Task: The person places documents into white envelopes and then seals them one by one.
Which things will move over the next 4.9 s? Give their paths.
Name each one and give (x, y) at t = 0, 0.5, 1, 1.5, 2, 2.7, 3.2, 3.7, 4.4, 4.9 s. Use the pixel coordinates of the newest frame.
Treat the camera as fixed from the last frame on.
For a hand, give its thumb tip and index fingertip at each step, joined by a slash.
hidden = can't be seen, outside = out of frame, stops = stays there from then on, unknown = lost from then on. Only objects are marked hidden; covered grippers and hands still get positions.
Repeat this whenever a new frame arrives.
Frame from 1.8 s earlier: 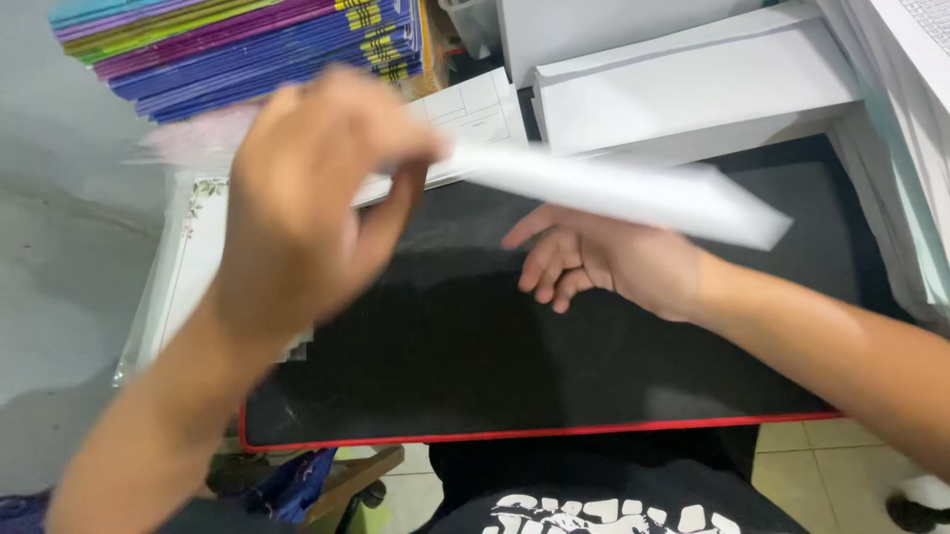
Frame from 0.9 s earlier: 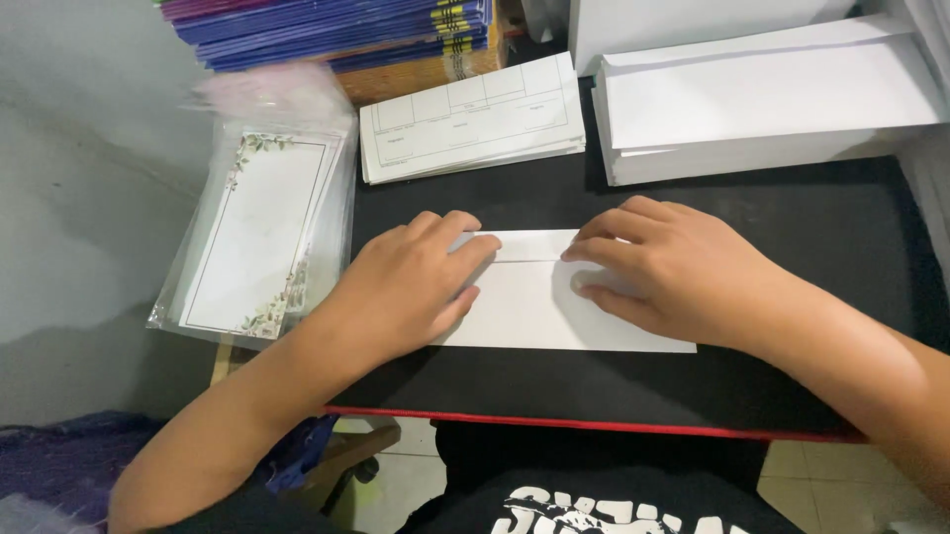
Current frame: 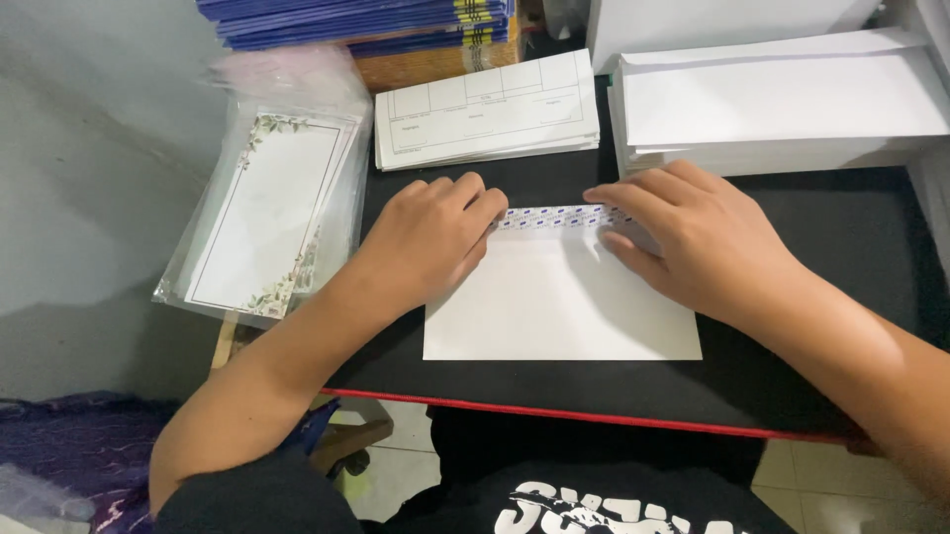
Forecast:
folded printed form: (485, 107) (485, 107) (485, 107) (485, 107) (485, 112) (576, 140) (599, 118) (645, 135) (668, 144) (659, 148)
left hand: (479, 231)/(492, 213) (534, 293)/(506, 243) (559, 340)/(502, 254) (549, 291)/(505, 268) (406, 184)/(449, 136) (434, 161)/(454, 145) (445, 170)/(429, 93) (485, 187)/(500, 157) (554, 381)/(540, 248) (551, 376)/(542, 274)
right hand: (604, 237)/(593, 193) (586, 281)/(577, 248) (576, 307)/(593, 231) (570, 294)/(599, 257) (581, 294)/(583, 257) (597, 256)/(606, 206) (700, 124)/(693, 95) (826, 75)/(783, 53) (681, 140)/(664, 123) (671, 151)/(662, 132)

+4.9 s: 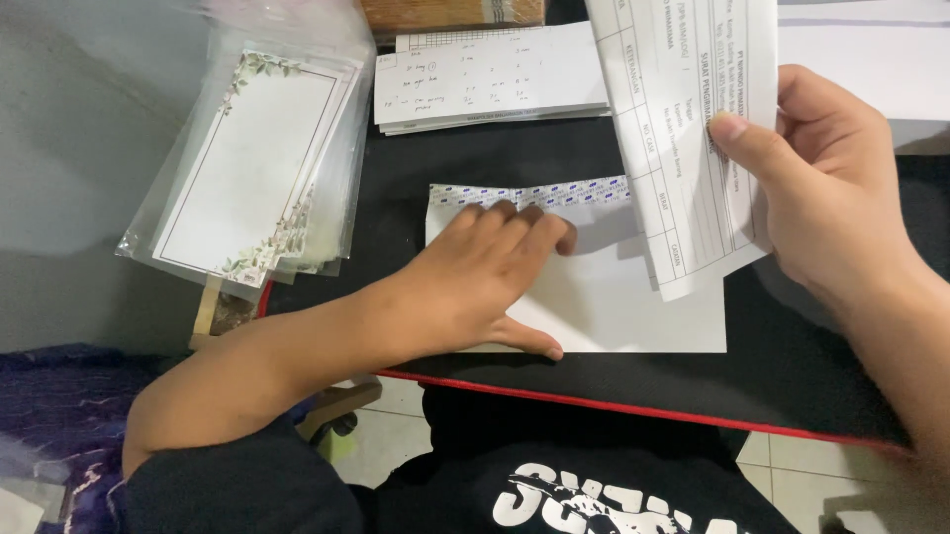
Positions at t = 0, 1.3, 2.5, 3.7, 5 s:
white envelope: (573, 274) (569, 308) (543, 261) (532, 226) (536, 171)
folded printed form: (690, 119) (647, 240) (594, 230) hidden hidden
left hand: (559, 360)/(557, 251) (544, 234)/(550, 265) (567, 269)/(559, 243) (562, 245)/(533, 210) (557, 195)/(525, 181)
right hand: (722, 121)/(712, 99) (648, 221)/(624, 178) (605, 292)/(560, 221) (626, 261)/(589, 215) (661, 210)/(651, 204)

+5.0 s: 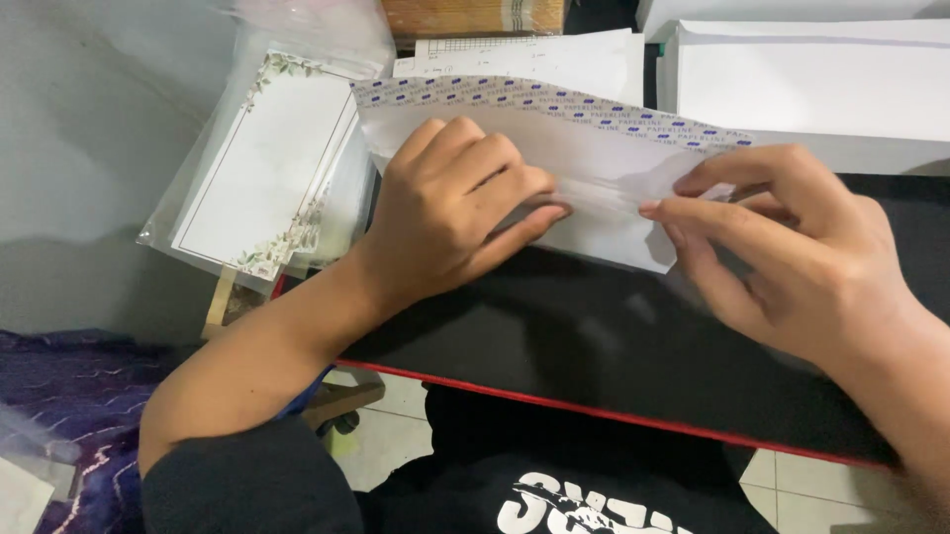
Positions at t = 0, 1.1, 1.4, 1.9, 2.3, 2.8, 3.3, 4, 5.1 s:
white envelope: (549, 178) (650, 127) (633, 135) (624, 162) (620, 163) (617, 213) (614, 164) (875, 64) hidden
left hand: (569, 202)/(538, 188) (477, 97)/(439, 44) (436, 76)/(459, 43) (428, 108)/(446, 73) (517, 145)/(470, 29) (576, 301)/(578, 118) (581, 249)/(582, 96) (794, 148)/(816, 29) unknown
right hand: (672, 221)/(662, 215) (844, 112)/(840, 75) (808, 136)/(876, 35) (812, 155)/(824, 104) (782, 125)/(807, 77) (745, 150)/(763, 122) (600, 384)/(610, 371) (598, 355)/(602, 344) (602, 349)/(613, 341)

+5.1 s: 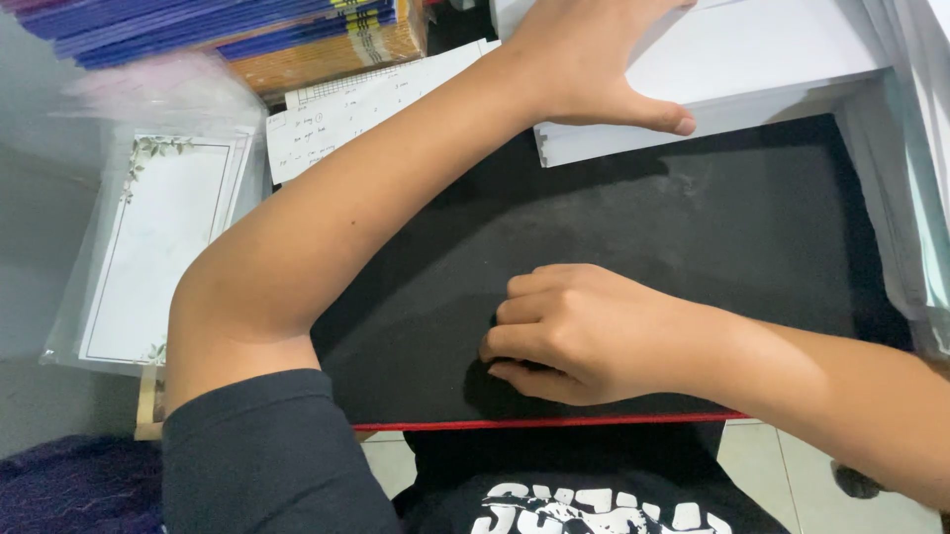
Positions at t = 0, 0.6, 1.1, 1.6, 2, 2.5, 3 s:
folded paper with handwritten notes: (371, 116) (371, 116) (371, 116) (372, 111) (363, 115) (357, 112) (354, 131)
right hand: (488, 371)/(502, 360) (491, 373)/(499, 359) (485, 367)/(486, 355) (487, 361)/(477, 354) (484, 356)/(476, 350) (488, 359)/(478, 352) (482, 322)/(461, 297)

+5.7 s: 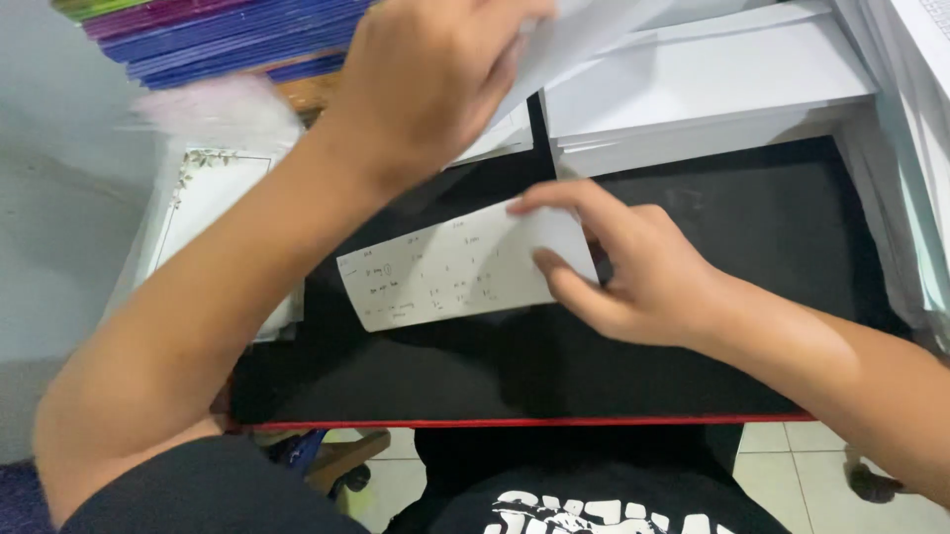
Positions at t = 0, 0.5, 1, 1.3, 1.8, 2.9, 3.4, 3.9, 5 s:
folded paper with handwritten notes: (468, 267) (682, 76) (527, 136) (503, 204) (554, 125) (512, 211) (493, 191) (548, 246) (537, 154)
white envelope: (579, 33) (481, 218) (487, 270) (495, 290) (513, 294) (503, 318) (497, 326) (462, 329) (471, 326)
left hand: (502, 39)/(542, 11) (411, 270)/(442, 266) (432, 251)/(425, 193) (408, 245)/(403, 234) (476, 263)/(463, 230) (489, 320)/(491, 279) (461, 333)/(483, 303) (430, 300)/(435, 296) (451, 302)/(454, 290)
right hand: (545, 259)/(521, 210) (844, 69)/(741, 57) (681, 118)/outside (631, 146)/(624, 116) (729, 87)/(722, 59) (570, 249)/(540, 161) (559, 214)/(535, 192) (545, 333)/(579, 194) (554, 217)/(543, 194)

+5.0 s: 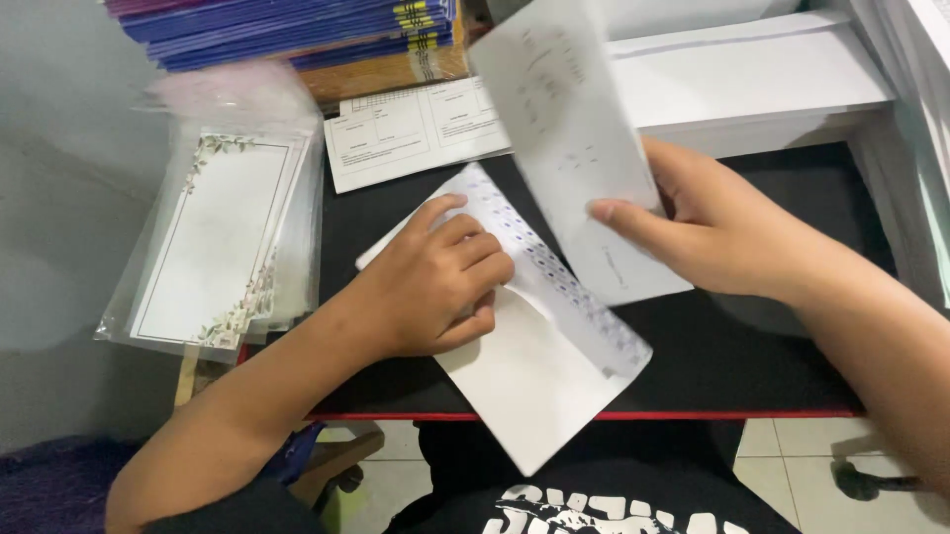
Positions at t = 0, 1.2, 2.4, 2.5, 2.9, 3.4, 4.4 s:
folded paper with handwritten notes: (582, 148) (560, 248) (537, 243) (531, 250) (526, 259) (525, 259) (502, 184)
white envelope: (505, 319) (515, 309) (504, 296) (501, 293) (502, 290) (501, 290) (486, 176)
left hand: (484, 295)/(489, 283) (509, 285)/(510, 269) (536, 279)/(523, 272) (538, 281)/(524, 275) (542, 293)/(525, 286) (547, 288)/(527, 288) (468, 205)/(460, 198)
right hand: (598, 211)/(583, 189) (561, 261)/(550, 169) (584, 245)/(552, 218) (566, 269)/(534, 235) (562, 279)/(523, 244) (567, 286)/(507, 262) (600, 194)/(580, 166)

